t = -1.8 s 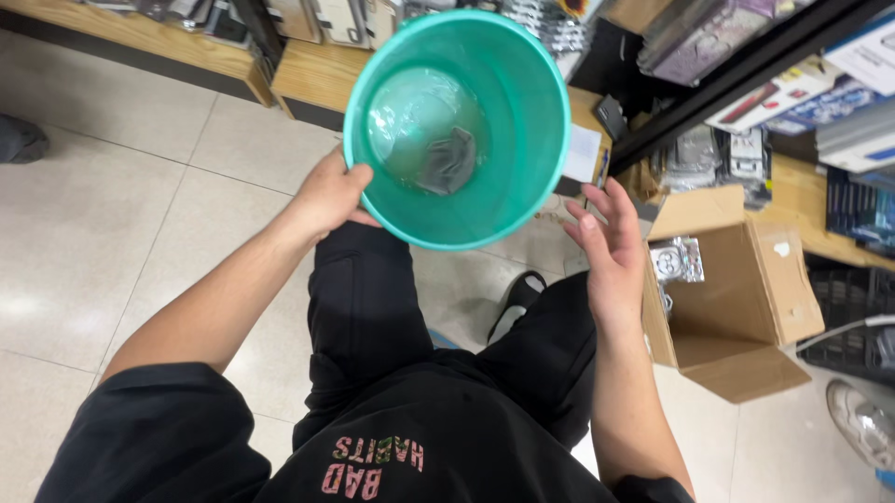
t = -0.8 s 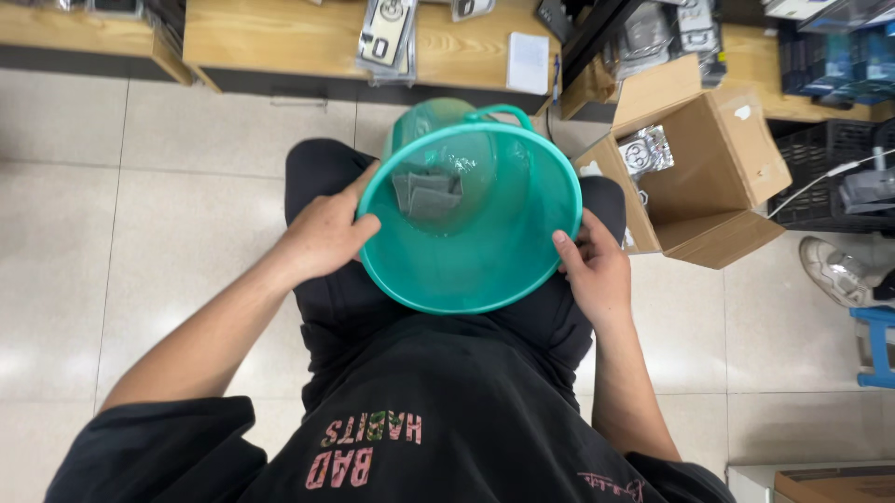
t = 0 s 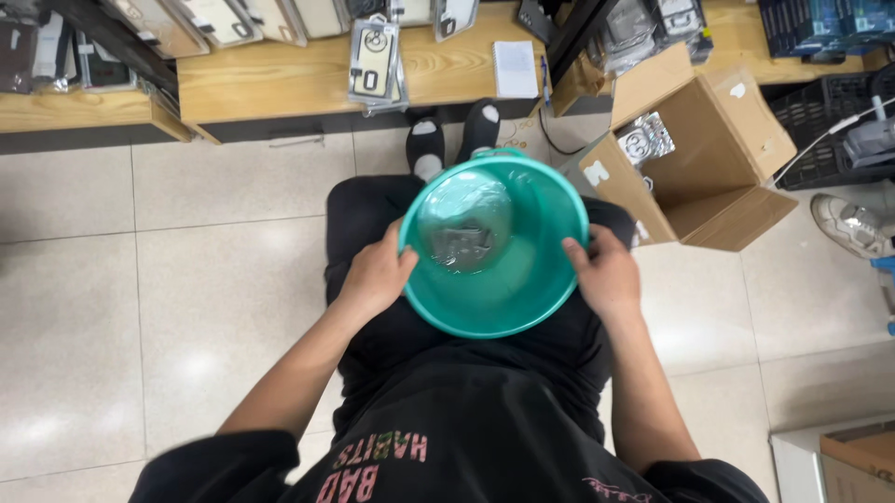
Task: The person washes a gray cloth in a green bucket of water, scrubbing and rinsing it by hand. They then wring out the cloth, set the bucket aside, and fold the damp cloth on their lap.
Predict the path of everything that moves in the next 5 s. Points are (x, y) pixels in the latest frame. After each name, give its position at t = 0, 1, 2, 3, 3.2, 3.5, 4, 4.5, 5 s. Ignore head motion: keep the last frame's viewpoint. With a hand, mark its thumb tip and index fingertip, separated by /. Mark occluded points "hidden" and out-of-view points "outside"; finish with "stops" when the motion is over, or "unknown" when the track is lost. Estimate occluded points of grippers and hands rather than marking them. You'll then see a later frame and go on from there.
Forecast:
green plastic bucket: (492, 245) (473, 243) (491, 238) stops
gray cloth: (460, 245) (491, 235) (464, 259) (476, 225) (468, 219) (455, 251) (460, 240) (469, 247) (454, 237)
left hand: (416, 259)/(415, 234) (484, 250)/(488, 243) (451, 250)/(444, 253) (459, 221)/(461, 190) (471, 230)/(467, 214) (451, 238)/(447, 233) (456, 217)/(457, 227) (451, 216)/(448, 228) (450, 210)/(450, 216)
right hand: (570, 249)/(588, 237) (555, 241)/(559, 226) (536, 245)/(532, 230) (511, 235)/(508, 211) (474, 238)/(478, 235) (467, 263)/(488, 247) (443, 237)/(445, 244) (477, 237)/(489, 214) (442, 237)/(444, 244)

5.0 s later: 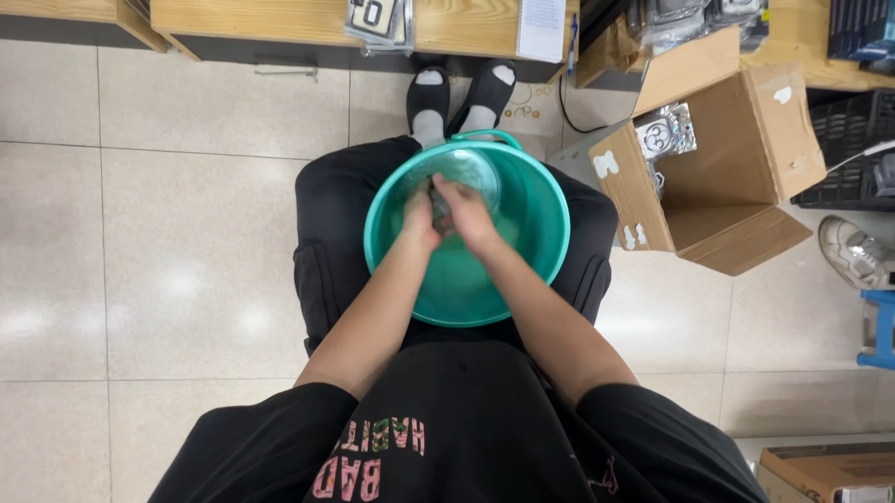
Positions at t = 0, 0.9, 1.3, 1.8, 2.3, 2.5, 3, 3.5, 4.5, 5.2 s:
gray cloth: (441, 208) (447, 215) (446, 202) (464, 222) (478, 210) (472, 201) (454, 194) (443, 186) (442, 219) (451, 215)
left hand: (440, 178)/(440, 184) (436, 182)/(412, 182) (451, 248)/(455, 247) (457, 213)/(449, 218) (466, 215)/(456, 195) (462, 184)/(456, 149) (441, 188)/(434, 180) (428, 181)/(429, 184) (445, 181)/(436, 190) (439, 169)/(420, 186)
right hand: (427, 206)/(429, 214) (466, 242)/(469, 243) (484, 215)/(484, 220) (470, 232)/(467, 222) (491, 236)/(512, 233) (496, 196)/(499, 178) (444, 236)/(473, 209) (432, 203)/(436, 217) (432, 190)/(438, 206) (470, 185)/(479, 181)

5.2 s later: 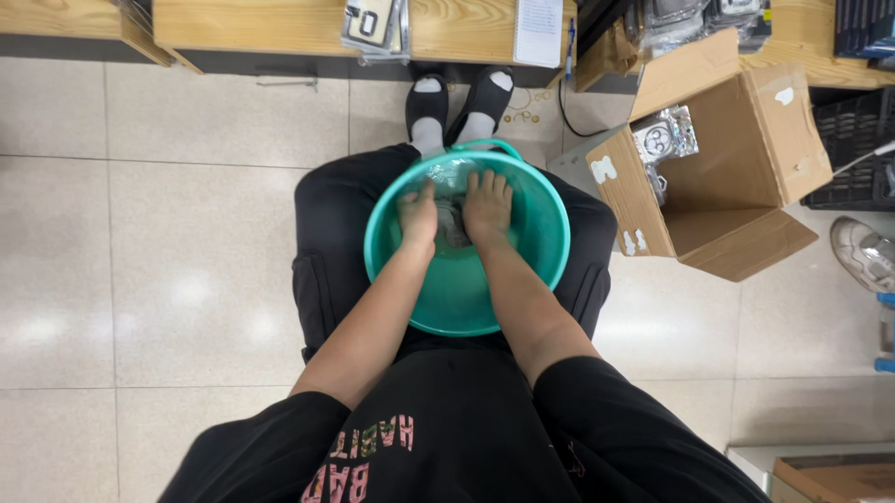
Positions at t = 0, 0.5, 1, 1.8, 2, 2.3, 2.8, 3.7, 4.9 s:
gray cloth: (450, 222) (440, 217) (446, 216) (444, 202) (436, 212) (453, 216) (445, 220) (452, 233) (454, 237)
left hand: (436, 177)/(418, 194) (438, 180)/(442, 180) (441, 179)/(445, 196) (446, 174)/(454, 189) (439, 183)/(466, 196) (435, 183)/(440, 210) (435, 184)/(444, 202) (451, 191)/(415, 190) (460, 204)/(419, 201)
right hand: (469, 192)/(478, 188) (430, 219)/(437, 230) (446, 171)/(459, 189) (423, 228)/(445, 251) (432, 205)/(451, 222) (482, 192)/(485, 188) (434, 188)/(441, 203) (459, 243)/(472, 226) (456, 236)/(471, 223)

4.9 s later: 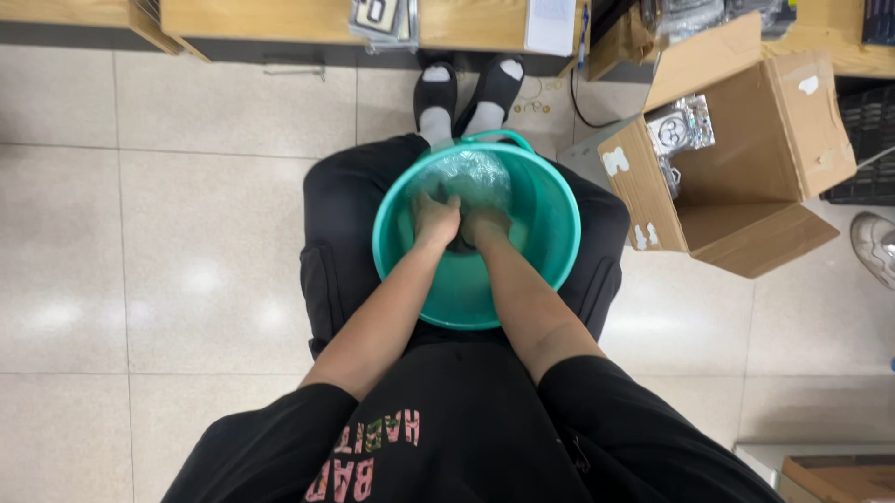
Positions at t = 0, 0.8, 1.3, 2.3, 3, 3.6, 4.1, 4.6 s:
gray cloth: (460, 228) (458, 212) (454, 217) (459, 212) (449, 183) (453, 206) (443, 187) (465, 208)
left hand: (467, 195)/(425, 191) (454, 179)/(461, 198) (450, 185)/(431, 199) (459, 179)/(426, 195) (455, 171)/(461, 181) (446, 170)/(421, 179) (444, 170)/(463, 175) (464, 169)/(470, 201)
right hand: (463, 227)/(477, 214) (462, 173)/(479, 188) (437, 224)/(456, 228) (470, 212)/(491, 201) (426, 201)/(448, 219) (452, 215)/(479, 191) (428, 198)/(444, 222) (471, 163)/(483, 181)

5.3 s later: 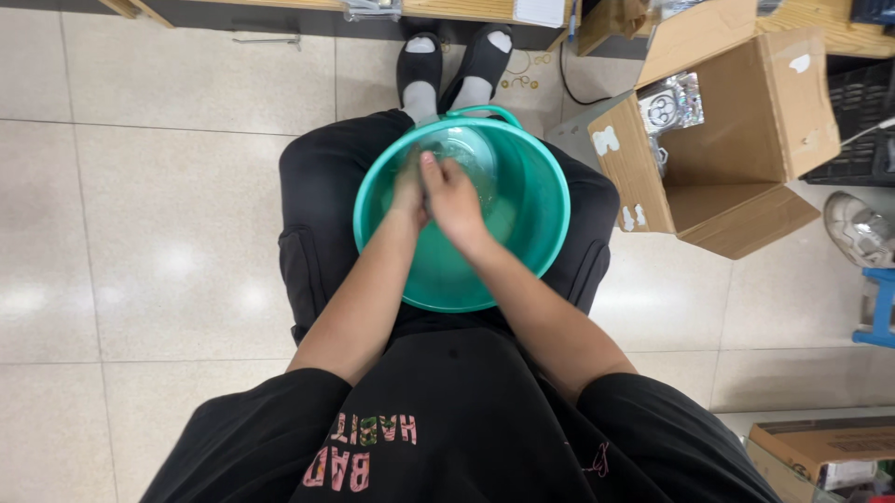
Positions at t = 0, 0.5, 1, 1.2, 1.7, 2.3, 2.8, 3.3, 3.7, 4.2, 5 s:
gray cloth: (427, 176) (443, 187) (436, 206) (437, 204) (438, 194) (442, 187) (449, 180) (447, 204) (450, 199) (444, 198) (440, 210)
left hand: (426, 157)/(453, 167) (452, 161)/(464, 173) (436, 156)/(408, 157) (442, 162)/(419, 168) (456, 172)/(451, 192) (433, 156)/(403, 163) (460, 174)/(465, 171) (431, 159)/(429, 181) (451, 171)/(422, 173) (445, 148)/(464, 172) (425, 164)/(405, 181)
right hand: (431, 161)/(427, 184) (455, 145)/(464, 162) (447, 222)/(460, 190) (432, 217)/(439, 219) (442, 156)/(449, 168) (445, 207)/(462, 191) (398, 212)/(410, 219) (451, 162)/(479, 173) (463, 194)/(473, 195) (420, 237)/(428, 247) (446, 213)/(480, 194)

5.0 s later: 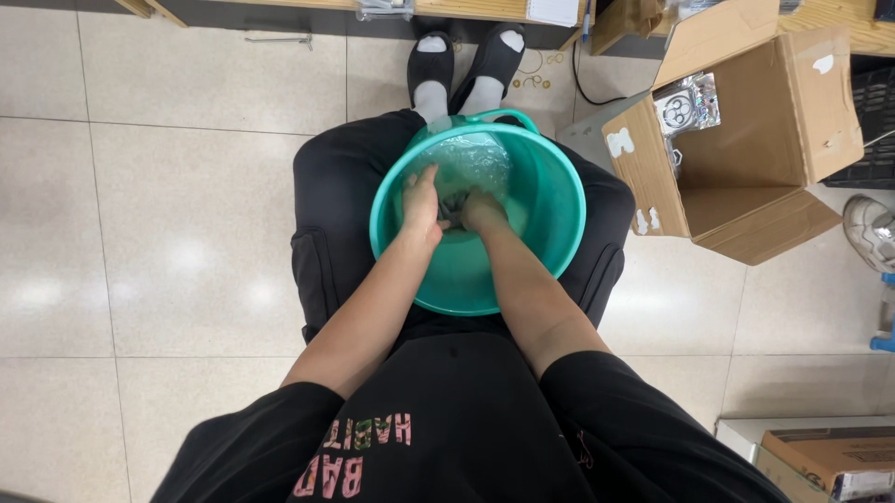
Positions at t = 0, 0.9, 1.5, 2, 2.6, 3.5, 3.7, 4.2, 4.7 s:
gray cloth: (452, 208) (461, 198) (451, 195) (450, 188) (459, 186) (437, 189) (453, 194) (458, 210) (441, 199)
left hand: (438, 161)/(417, 178) (457, 174)/(467, 188) (438, 160)/(415, 163) (464, 170)/(474, 159) (452, 170)/(444, 176) (455, 164)/(460, 170) (452, 160)/(457, 174) (464, 172)/(424, 176) (450, 161)/(462, 181)
right hand: (458, 211)/(492, 192) (459, 155)/(473, 175) (465, 214)/(478, 206) (432, 209)/(448, 217) (478, 175)/(495, 165) (436, 175)/(456, 203) (456, 143)/(470, 170) (473, 210)/(482, 211) (431, 212)/(448, 234)

